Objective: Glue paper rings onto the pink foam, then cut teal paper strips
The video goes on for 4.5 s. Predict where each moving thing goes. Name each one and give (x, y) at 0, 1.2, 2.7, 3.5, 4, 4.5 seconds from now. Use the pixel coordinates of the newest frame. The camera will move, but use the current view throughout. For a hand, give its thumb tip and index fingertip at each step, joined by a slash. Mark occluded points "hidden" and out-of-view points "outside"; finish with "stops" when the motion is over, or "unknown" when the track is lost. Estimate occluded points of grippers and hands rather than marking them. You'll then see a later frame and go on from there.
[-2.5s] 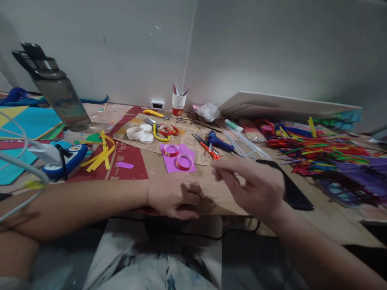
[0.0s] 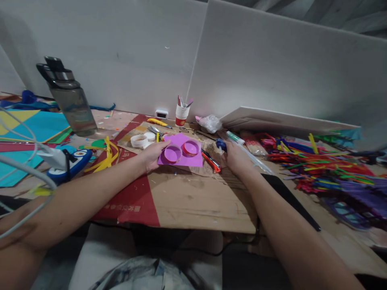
pink foam sheet with two paper rings: (181, 151) (179, 148) (180, 146) stops
blue hot glue gun: (221, 146) (204, 150) (197, 155) stops
right hand: (224, 153)/(221, 146) (204, 159)/(202, 151) (203, 163)/(199, 157) stops

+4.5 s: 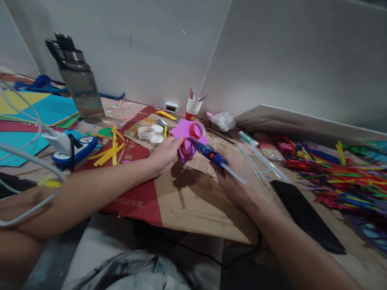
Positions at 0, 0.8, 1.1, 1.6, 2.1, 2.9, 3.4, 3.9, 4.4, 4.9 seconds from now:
pink foam sheet with two paper rings: (190, 139) (190, 137) (188, 133) (188, 129) (187, 132) (188, 130) (189, 124) (190, 128) (191, 128) (185, 129)
blue hot glue gun: (209, 152) (210, 152) (208, 155) (213, 151) (211, 152) (213, 151) (217, 151) stops
left hand: (187, 138)/(193, 140) (187, 137)/(192, 140) (181, 132)/(186, 132) (183, 143)/(186, 137) (186, 143)/(191, 136) (189, 142)/(192, 138) (188, 139)/(191, 135) (189, 141)/(192, 137) (188, 141)/(193, 139) (185, 138)/(187, 130)
right hand: (215, 163)/(211, 153) (216, 161)/(211, 153) (213, 165)/(208, 159) (219, 162)/(214, 150) (223, 163)/(216, 150) (221, 164)/(217, 150) (219, 159)/(216, 150) (218, 158)/(218, 151) (217, 159)/(219, 152) (214, 158)/(213, 157)

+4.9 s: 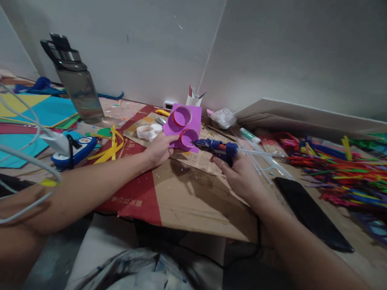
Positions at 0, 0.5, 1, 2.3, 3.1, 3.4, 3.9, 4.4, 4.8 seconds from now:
pink foam sheet with two paper rings: (184, 127) (193, 134) (193, 132) (193, 135) (195, 134) (193, 133) (192, 142) (197, 145) (196, 142)
blue hot glue gun: (216, 147) (214, 150) (213, 152) (215, 153) (212, 154) (218, 151) (229, 142) (224, 145) (227, 141)
left hand: (184, 136)/(186, 128) (188, 138)/(191, 132) (185, 135)/(187, 129) (186, 137)/(184, 141) (188, 138)/(186, 145) (187, 137)/(188, 139) (188, 147)/(191, 135) (190, 138)/(194, 135) (192, 132)/(195, 130)
right hand: (214, 156)/(212, 155) (211, 159)/(209, 158) (214, 161)/(216, 163) (216, 161)/(219, 163) (213, 162)/(216, 164) (217, 159)/(223, 164) (225, 150)/(221, 145) (220, 154)/(216, 148) (222, 151)/(220, 150)

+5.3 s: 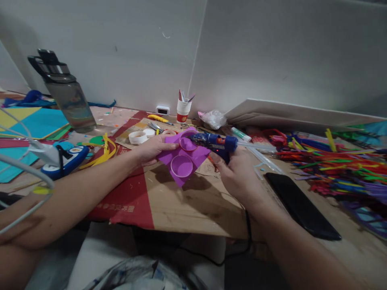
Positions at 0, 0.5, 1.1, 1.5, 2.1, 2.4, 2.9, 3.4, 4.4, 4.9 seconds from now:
pink foam sheet with two paper rings: (185, 154) (182, 158) (181, 160) (179, 159) (178, 159) (177, 159) (176, 156) (179, 157) (184, 159) (183, 157)
blue hot glue gun: (216, 142) (208, 147) (206, 149) (202, 152) (202, 152) (200, 151) (201, 145) (199, 145) (204, 144) (201, 148)
left hand: (183, 146)/(187, 138) (183, 150)/(187, 146) (178, 153)/(182, 149) (175, 153)/(179, 149) (174, 153)/(179, 148) (172, 154)/(178, 148) (170, 152)/(176, 144) (172, 152)/(178, 145) (178, 154)/(185, 147) (178, 154)/(184, 145)
right hand: (211, 151)/(211, 150) (206, 156)/(206, 150) (205, 157)/(203, 157) (201, 156)/(193, 155) (200, 156)/(195, 154) (197, 155)/(191, 156) (200, 150)/(198, 151) (196, 152)/(198, 156) (200, 151)/(200, 150) (198, 156)/(198, 156)

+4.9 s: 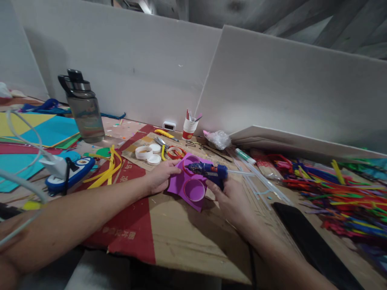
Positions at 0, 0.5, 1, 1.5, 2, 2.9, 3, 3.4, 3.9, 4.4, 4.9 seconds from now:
pink foam sheet with two paper rings: (191, 179) (192, 181) (188, 183) (188, 177) (190, 178) (192, 178) (192, 178) (194, 177) (193, 175) (195, 167) (191, 172)
blue hot glue gun: (209, 171) (217, 167) (208, 168) (209, 164) (210, 164) (209, 169) (210, 166) (215, 164) (208, 170) (217, 166) (209, 170)
left hand: (186, 174)/(193, 166) (188, 176)/(194, 167) (180, 178)/(190, 165) (180, 172)/(189, 161) (182, 175)/(194, 158) (185, 176)/(195, 162) (186, 176)/(196, 162) (186, 175)/(197, 159) (185, 174)/(194, 157) (186, 170)/(191, 153) (180, 148)/(186, 154)
right hand: (207, 179)/(205, 178) (213, 174)/(214, 173) (207, 174)/(202, 172) (206, 169)/(201, 169) (209, 170)/(206, 171) (207, 176)/(203, 172) (209, 174)/(206, 169) (212, 171)/(210, 169) (206, 178)/(202, 174) (211, 173)/(208, 168) (209, 178)/(207, 173)

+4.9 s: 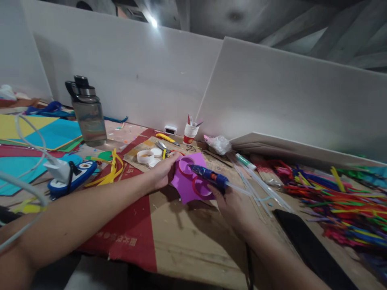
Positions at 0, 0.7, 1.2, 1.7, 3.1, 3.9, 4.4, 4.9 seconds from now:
pink foam sheet with two paper rings: (192, 177) (201, 165) (203, 165) (202, 161) (193, 159) (197, 164) (195, 166) (192, 159)
left hand: (182, 153)/(188, 158) (191, 174)/(197, 166) (192, 175)/(199, 168) (186, 174)/(192, 164) (186, 164)/(188, 164) (189, 168)/(193, 166) (186, 164)/(190, 163) (181, 159)/(185, 159)
right hand: (211, 183)/(208, 178) (209, 183)/(207, 179) (214, 178)/(210, 176) (210, 184)/(208, 180) (210, 185)/(210, 183) (210, 181)/(208, 177) (212, 184)/(209, 179) (208, 187)/(208, 188)

